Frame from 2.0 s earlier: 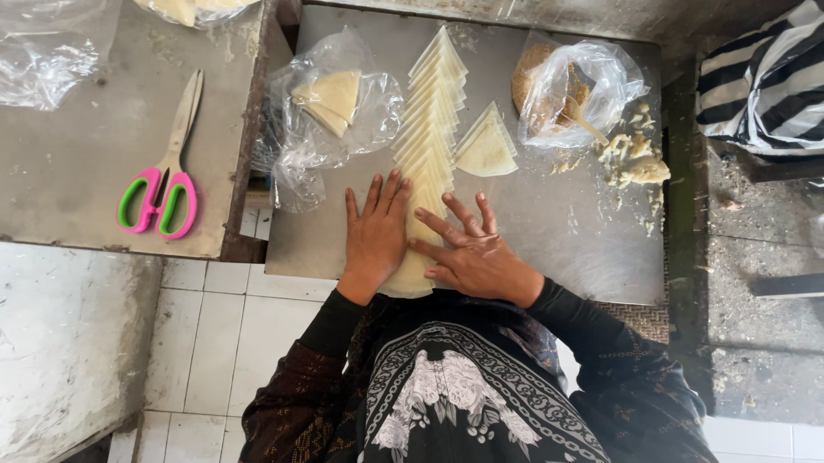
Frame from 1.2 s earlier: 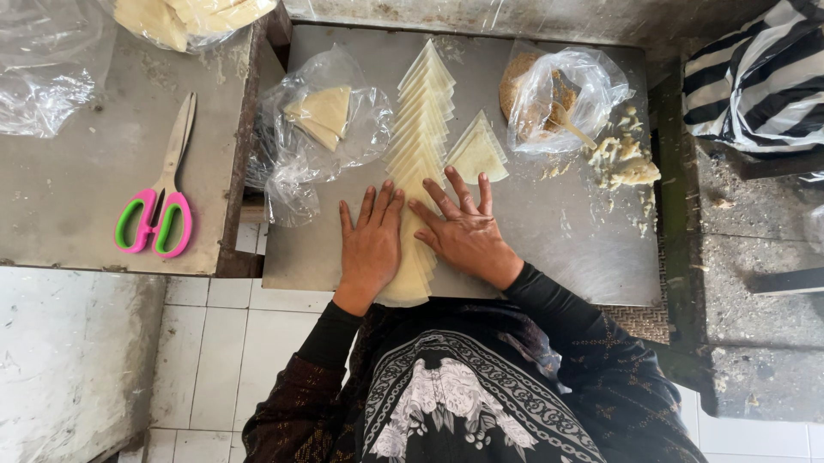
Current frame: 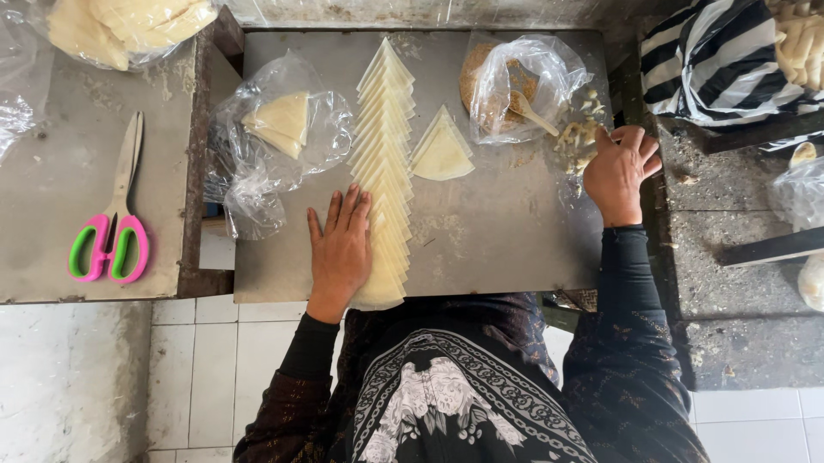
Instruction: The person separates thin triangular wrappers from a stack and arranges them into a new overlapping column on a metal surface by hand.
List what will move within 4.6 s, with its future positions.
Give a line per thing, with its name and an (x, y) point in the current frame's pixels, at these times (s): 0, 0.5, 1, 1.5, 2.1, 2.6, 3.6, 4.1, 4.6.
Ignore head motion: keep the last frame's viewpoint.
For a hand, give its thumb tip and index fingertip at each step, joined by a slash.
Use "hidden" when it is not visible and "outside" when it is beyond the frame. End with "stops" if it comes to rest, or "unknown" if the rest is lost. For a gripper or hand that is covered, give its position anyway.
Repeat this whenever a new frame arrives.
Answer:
left hand: (366, 224)/(364, 196) (367, 224)/(365, 194) (358, 210)/(357, 181) (369, 186)/(367, 158) (368, 185)/(366, 157) (370, 184)/(368, 158) (368, 146)/(370, 134) stops
right hand: (603, 162)/(598, 135) (591, 164)/(568, 157) (406, 228)/(391, 197) (390, 223)/(384, 188) (399, 227)/(383, 196) (394, 202)/(379, 172) (394, 176)/(386, 139) (390, 146)/(380, 126) (396, 152)/(399, 109)

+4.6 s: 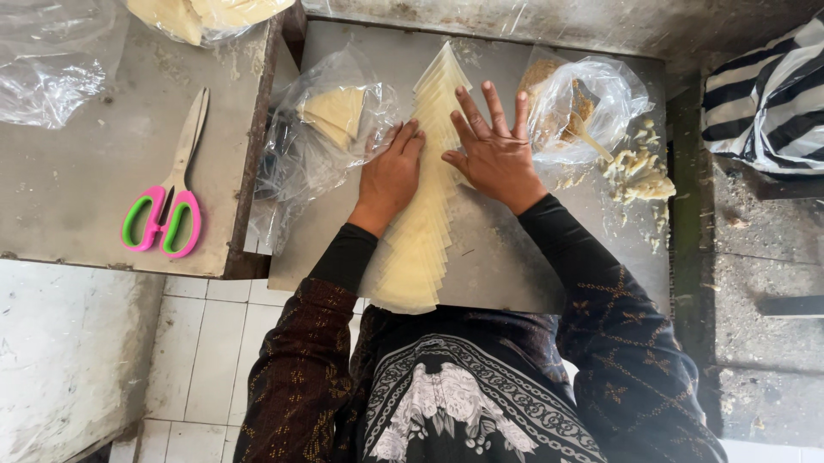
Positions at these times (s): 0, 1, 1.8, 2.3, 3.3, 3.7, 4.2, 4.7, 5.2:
left hand: (417, 152)/(421, 134) (421, 131)/(421, 121) (420, 131)/(420, 125) (419, 130)/(417, 126) (419, 134)/(421, 122) (419, 134)/(422, 125) (418, 133)/(422, 124) (419, 130)/(423, 123) (419, 116)/(428, 101)
right hand: (442, 158)/(451, 115) (441, 131)/(438, 101) (658, 204)/(662, 185) (621, 175)/(649, 176) (474, 151)/(446, 126) (462, 149)/(437, 114) (470, 109)/(459, 81) (469, 107)/(433, 98) (474, 86)/(432, 80)

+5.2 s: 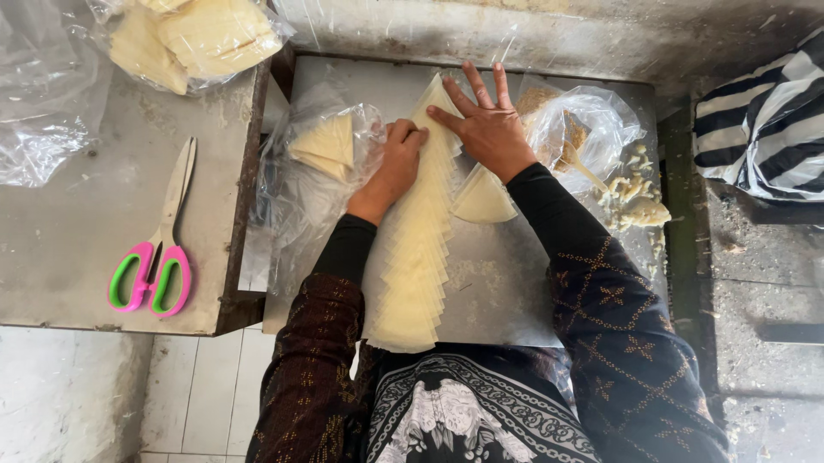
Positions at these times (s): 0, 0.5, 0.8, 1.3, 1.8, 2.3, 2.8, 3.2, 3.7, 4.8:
left hand: (417, 146)/(427, 131) (419, 148)/(429, 134) (421, 146)/(428, 133) (422, 147)/(428, 134) (424, 143)/(427, 136) (422, 146)/(428, 139) (423, 145)/(427, 138) (421, 141)/(426, 126) (417, 130)/(425, 121) (354, 264)/(357, 255)
right hand: (474, 117)/(430, 110) (439, 129)/(433, 101) (431, 135)/(438, 89) (437, 140)/(434, 108) (437, 111)/(436, 78) (436, 108)/(457, 59) (436, 118)/(446, 70) (468, 141)/(477, 97) (577, 250)/(584, 222) (627, 109)/(633, 82)

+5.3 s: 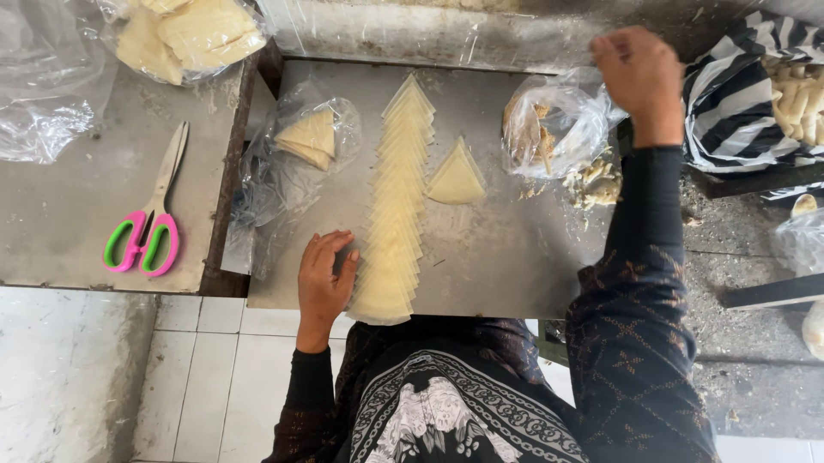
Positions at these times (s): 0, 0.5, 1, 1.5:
right hand: (592, 49)/(613, 42) (544, 73)/(544, 73) (561, 64)/(560, 63) (545, 159)/(561, 145)

